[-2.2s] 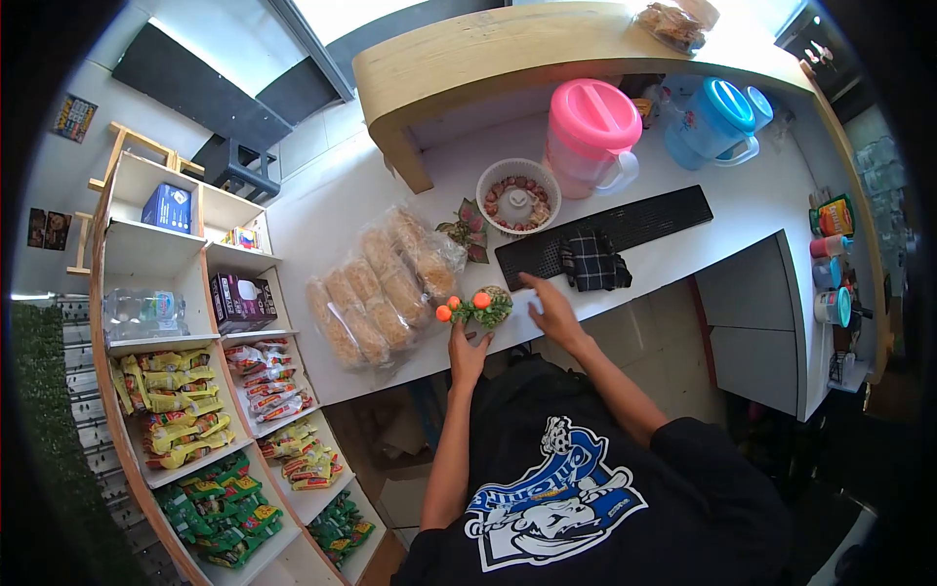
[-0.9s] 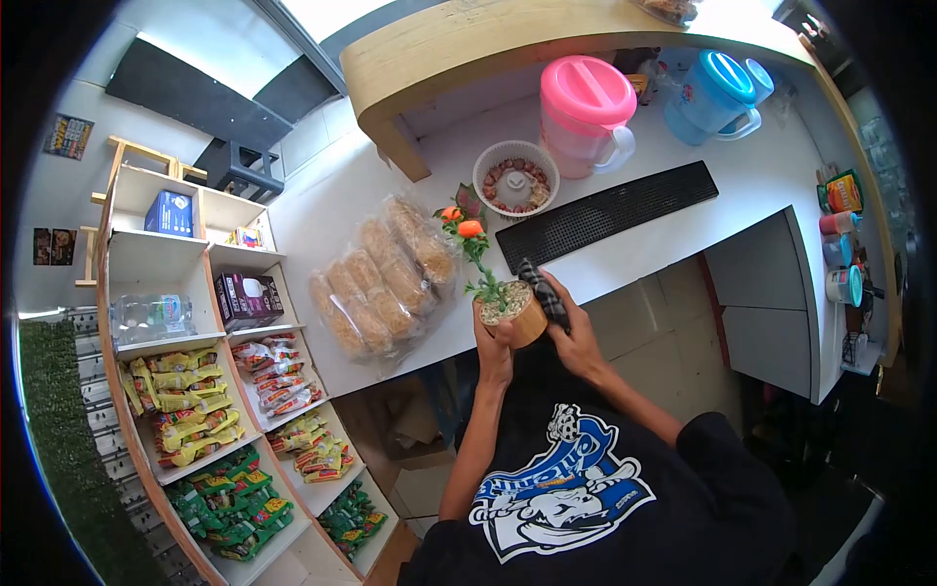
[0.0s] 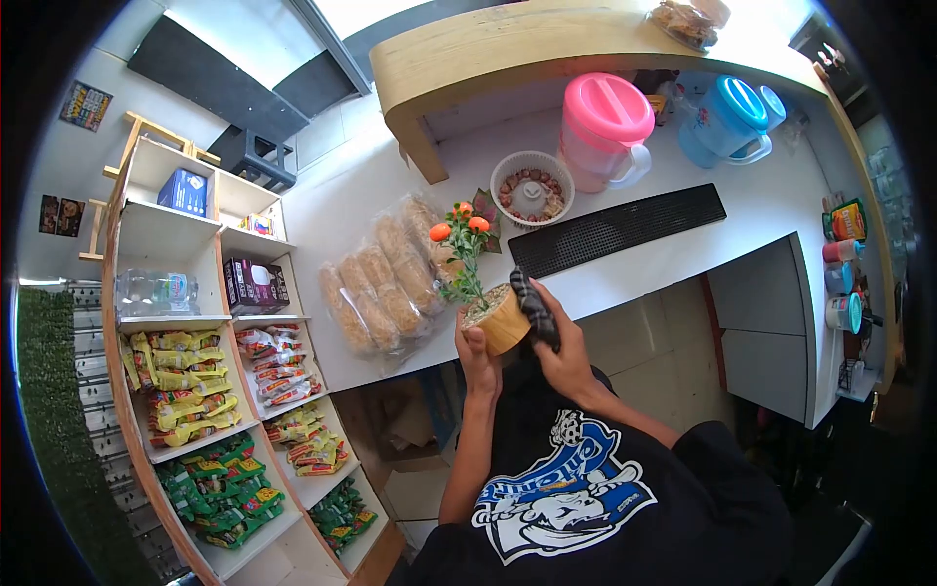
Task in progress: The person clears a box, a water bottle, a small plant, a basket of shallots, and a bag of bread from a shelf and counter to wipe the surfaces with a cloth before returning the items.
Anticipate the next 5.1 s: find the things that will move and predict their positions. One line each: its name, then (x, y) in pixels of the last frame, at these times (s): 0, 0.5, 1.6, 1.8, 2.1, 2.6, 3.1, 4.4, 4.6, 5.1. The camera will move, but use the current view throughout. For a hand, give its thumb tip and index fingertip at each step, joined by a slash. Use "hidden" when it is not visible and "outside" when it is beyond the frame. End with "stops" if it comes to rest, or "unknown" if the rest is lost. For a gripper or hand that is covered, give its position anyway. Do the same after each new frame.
small potted plant with orange flowers: (482, 303) (472, 299) (471, 321) (487, 333) (481, 329) (467, 314) (475, 320) (537, 251) stops
small potted plant with pink-green leaves: (485, 214) (485, 214) (485, 214) (485, 214) (485, 214) (485, 214) (485, 214) (485, 214) (487, 220) (511, 272)
black plaid cloth: (534, 309) (510, 328) (536, 348) (531, 301) (538, 345) (509, 322) (539, 319) (618, 316) stops
left hand: (466, 328)/(481, 298) (451, 329)/(482, 298) (516, 345)/(477, 311) (535, 353)/(491, 314) (526, 344)/(475, 306) (451, 329)/(488, 302) (469, 322)/(499, 301) (503, 260)/(467, 251) (504, 235)/(475, 229) (527, 292)/(486, 284)
right hand: (532, 348)/(529, 290) (531, 356)/(509, 315) (541, 329)/(524, 334) (544, 299)/(518, 303) (545, 310)/(521, 318) (522, 366)/(509, 303) (559, 342)/(543, 305) (634, 308)/(622, 304) (634, 307)/(621, 304) (627, 313)/(620, 299)

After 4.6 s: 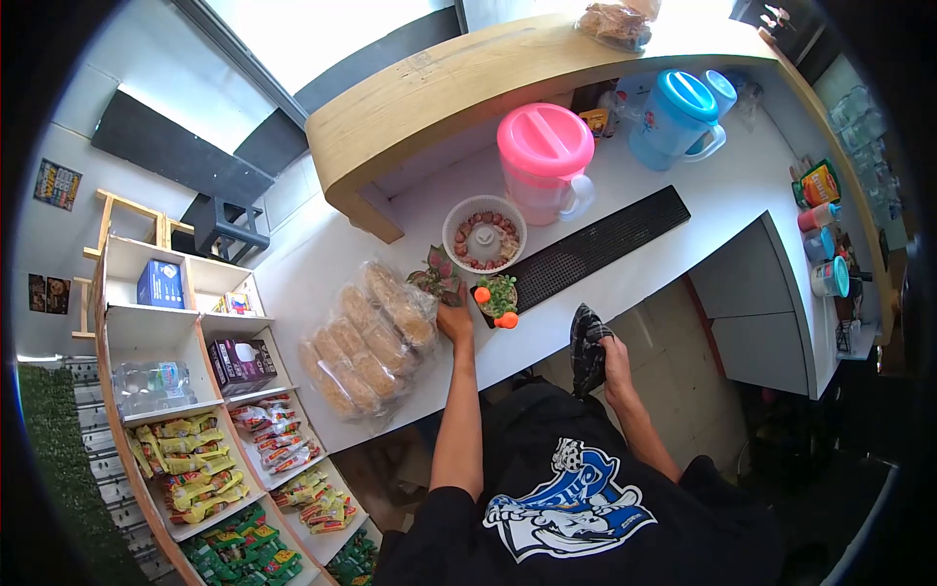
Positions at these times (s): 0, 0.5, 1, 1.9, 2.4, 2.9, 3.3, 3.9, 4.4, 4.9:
small potted plant with pink-green leaves: (441, 280) (467, 331) (443, 368) (394, 394) (386, 418) (389, 421) (391, 400) (397, 407) (465, 353) (467, 347)
black plaid cloth: (587, 349) (582, 349) (475, 413) (434, 426) (436, 414) (434, 407) (432, 431) (441, 421) (539, 381) (516, 400)
left hand: (464, 284)/(436, 283) (493, 340)/(454, 337) (458, 398)/(458, 373) (400, 449)/(423, 384) (381, 457)/(409, 382) (367, 449)/(405, 379) (367, 427)/(408, 386) (393, 418)/(420, 382) (481, 361)/(473, 344) (464, 388)/(445, 368)
right hand: (601, 337)/(588, 336) (595, 344)/(587, 330) (491, 437)/(462, 415) (461, 437)/(420, 418) (457, 440)/(422, 397) (454, 430)/(422, 385) (456, 467)/(413, 446) (463, 444)/(430, 411) (568, 363)/(542, 366) (551, 377)/(519, 386)

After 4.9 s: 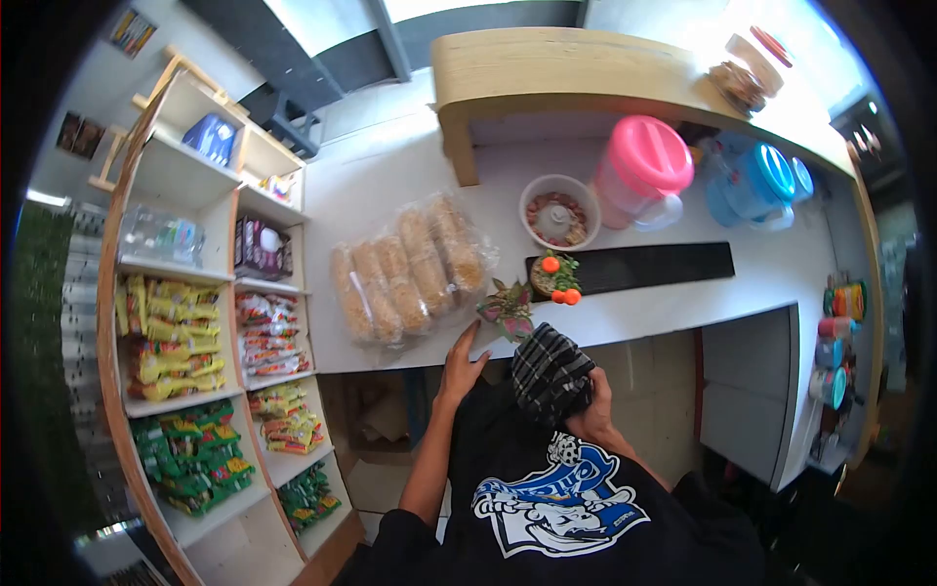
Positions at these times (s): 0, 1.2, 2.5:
black plaid cloth: (550, 375) (153, 544) outside
left hand: (489, 350)/(478, 324) outside outside
right hand: (592, 363)/(557, 363) (158, 550)/(146, 539) outside

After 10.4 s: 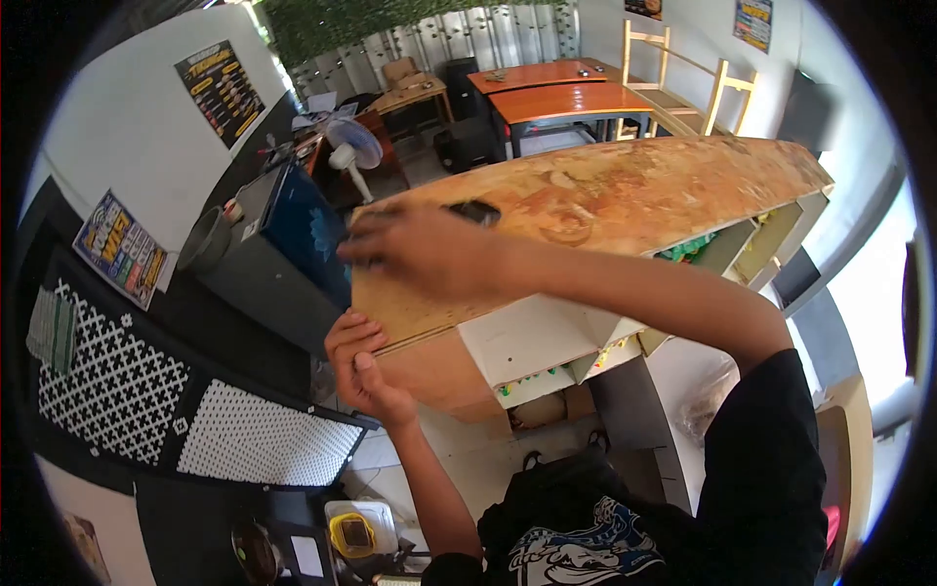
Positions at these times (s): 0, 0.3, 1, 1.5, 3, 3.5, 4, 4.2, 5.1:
black plaid cloth: (447, 223) (534, 247) (658, 187) (473, 228) hidden hidden hidden (749, 155) (626, 147)
right hand: (383, 272)/(354, 253) (574, 281)/(521, 262) (651, 207)/(643, 184) (398, 285)/(371, 256) unknown

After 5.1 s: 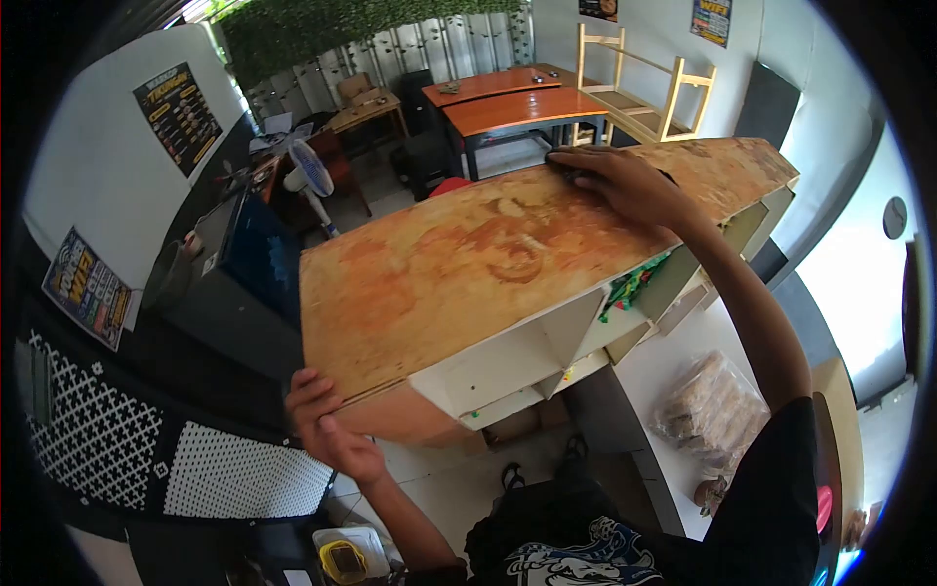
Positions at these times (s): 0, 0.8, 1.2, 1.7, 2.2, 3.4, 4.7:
black plaid cloth: (578, 166) (378, 317) (385, 374) (411, 363) (679, 205) (415, 305) (666, 514)
left hand: (327, 422)/(335, 402) (346, 418)/(262, 392) (352, 418)/(261, 396) (341, 420)/(308, 394) (336, 419)/(312, 400) (337, 423)/(316, 399) (661, 498)/(662, 482)
right hand: (577, 177)/(556, 155) (323, 395)/(286, 373) (360, 461)/(306, 436) (446, 408)/(404, 373) (713, 222)/(695, 187) (400, 351)/(370, 300) (683, 516)/(689, 505)

